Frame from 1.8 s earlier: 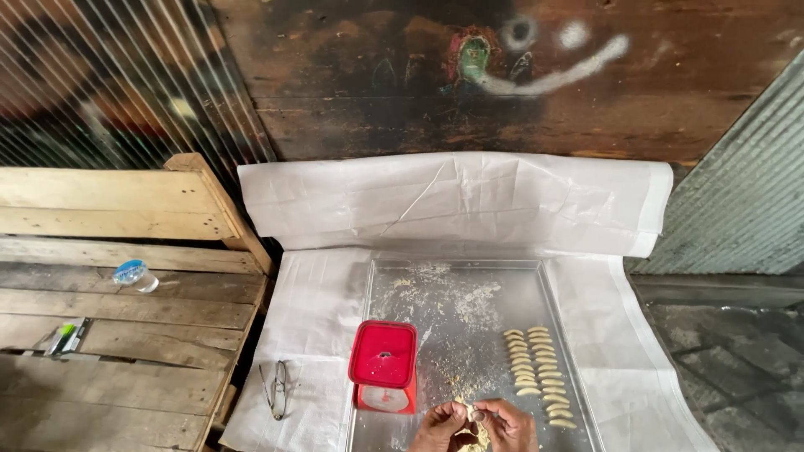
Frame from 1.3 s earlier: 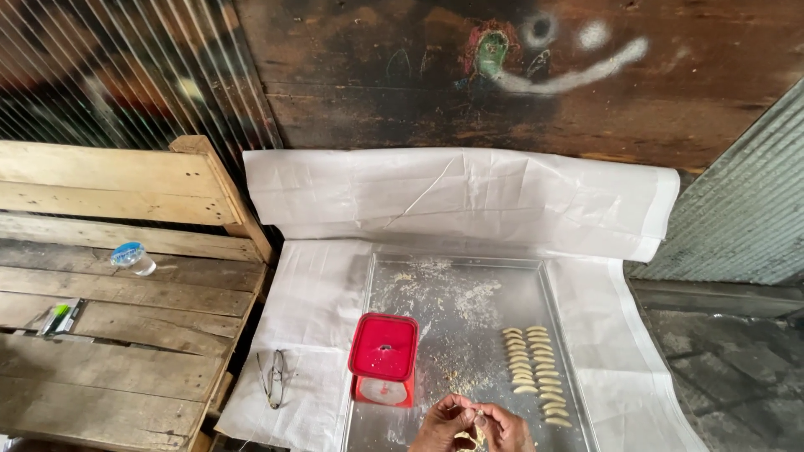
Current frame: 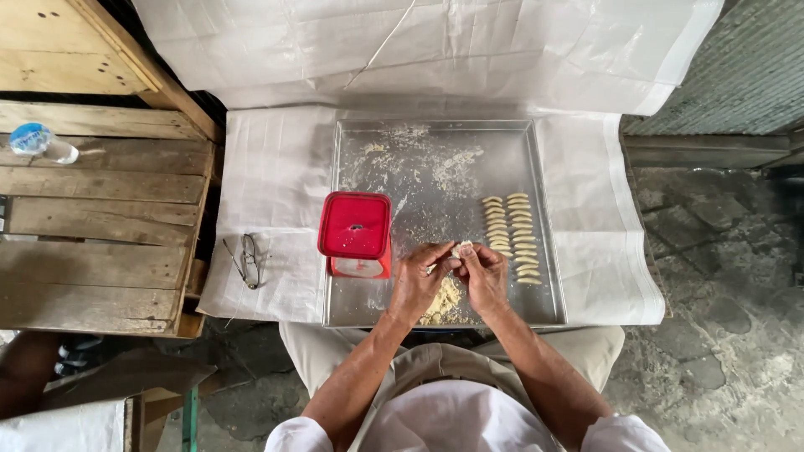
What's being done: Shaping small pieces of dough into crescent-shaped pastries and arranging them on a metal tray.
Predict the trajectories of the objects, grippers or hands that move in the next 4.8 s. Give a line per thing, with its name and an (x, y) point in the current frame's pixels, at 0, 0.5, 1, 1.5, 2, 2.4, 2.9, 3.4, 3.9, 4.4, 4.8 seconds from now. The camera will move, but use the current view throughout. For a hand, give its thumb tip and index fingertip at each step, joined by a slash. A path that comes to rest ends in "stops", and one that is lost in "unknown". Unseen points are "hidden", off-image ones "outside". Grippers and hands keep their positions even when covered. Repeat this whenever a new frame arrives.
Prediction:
small piece of pale dough: (461, 249) (450, 246) (454, 251) (470, 247) (452, 259) (461, 272) (443, 285) (454, 289) (456, 284) (452, 274) (445, 271)
left hand: (456, 257)/(451, 242) (443, 246)/(446, 254) (452, 248)/(453, 244) (457, 257)/(466, 245) (453, 251)/(458, 255) (458, 271)/(463, 267) (442, 284)/(443, 280) (455, 284)/(459, 284) (456, 280)/(453, 274) (446, 271)/(451, 276) (443, 273)/(441, 250)
right hand: (467, 246)/(459, 263) (452, 253)/(454, 238) (460, 249)/(458, 247) (466, 255)/(470, 245) (458, 266)/(458, 258) (463, 264)/(459, 263) (443, 290)/(443, 281) (457, 290)/(455, 287) (454, 287)/(453, 283) (453, 278)/(450, 278) (447, 283)/(446, 273)

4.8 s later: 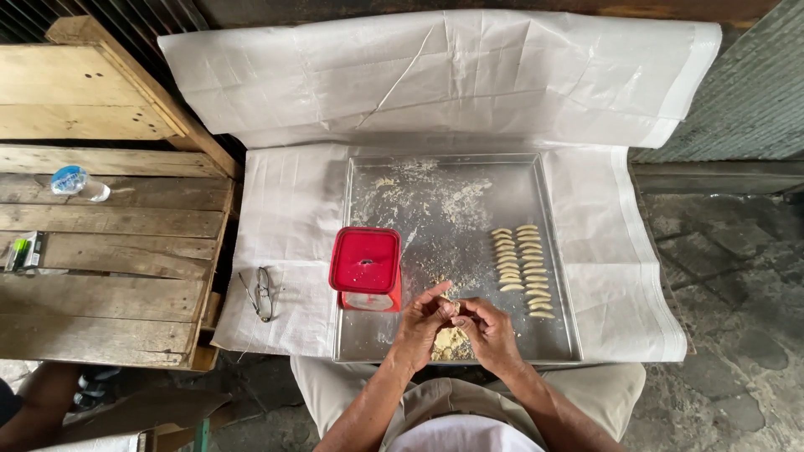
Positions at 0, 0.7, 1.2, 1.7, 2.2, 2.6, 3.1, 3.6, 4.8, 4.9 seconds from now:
small piece of pale dough: (454, 305) (463, 280) (458, 293) (457, 298) (463, 293) (465, 298) (463, 307) (454, 294) (460, 309) (461, 315)
left hand: (452, 308)/(450, 283) (457, 286)/(462, 275) (454, 293)/(460, 292) (453, 291)/(460, 294) (464, 294)/(463, 279) (462, 297)/(465, 292) (459, 293)/(460, 310) (452, 296)/(456, 298) (457, 304)/(459, 308) (459, 306)/(464, 312)
right hand: (455, 317)/(455, 307) (468, 282)/(460, 282) (468, 289)/(464, 288) (460, 296)/(461, 295) (470, 297)/(464, 294) (468, 305)/(473, 297) (462, 306)/(464, 299) (460, 302)/(461, 300) (464, 308)/(460, 296) (463, 311)/(457, 298)

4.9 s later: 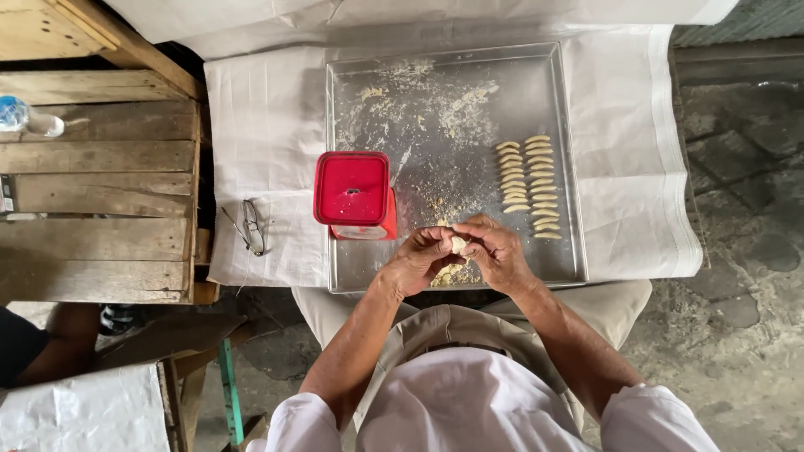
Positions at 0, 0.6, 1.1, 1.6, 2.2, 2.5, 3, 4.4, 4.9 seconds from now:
small piece of pale dough: (459, 245) (443, 231) (460, 245) (462, 247) (448, 251) (455, 247) (456, 232) (450, 235) (463, 234)
left hand: (456, 235)/(462, 241) (435, 230)/(442, 236) (455, 241)/(456, 245) (456, 241)/(465, 249) (449, 249)/(452, 255) (457, 245)/(462, 251) (455, 234)/(451, 223) (452, 233)/(454, 230) (459, 240)/(469, 231)
right hand: (460, 241)/(454, 226) (448, 230)/(444, 233) (462, 246)/(457, 238) (463, 246)/(458, 236) (448, 257)/(443, 247) (457, 248)/(458, 241) (462, 240)/(459, 232) (457, 236)/(452, 242) (463, 245)/(461, 253)

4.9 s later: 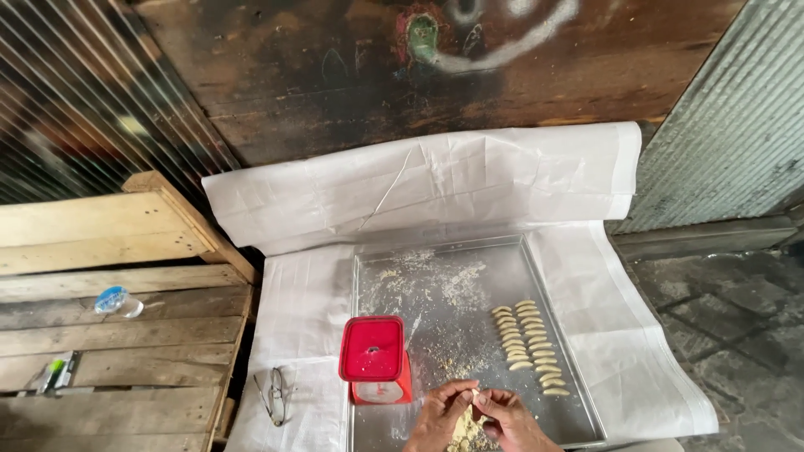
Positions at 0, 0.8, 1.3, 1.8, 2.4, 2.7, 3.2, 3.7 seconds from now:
small piece of pale dough: (475, 393) (474, 400) (467, 405) (466, 393) (476, 393) (476, 405) (467, 397) (463, 406)
left hand: (471, 397)/(480, 389) (469, 399)/(474, 389) (454, 392)/(474, 394) (465, 393)/(474, 400) (479, 394)/(477, 381) (478, 409)/(480, 383) (466, 398)/(467, 407) (460, 397)/(469, 402)
right hand: (476, 404)/(476, 414) (474, 403)/(474, 405) (465, 414)/(460, 392) (461, 399)/(472, 401) (484, 399)/(476, 385) (476, 405)/(469, 399) (466, 404)/(464, 394) (459, 412)/(466, 401)

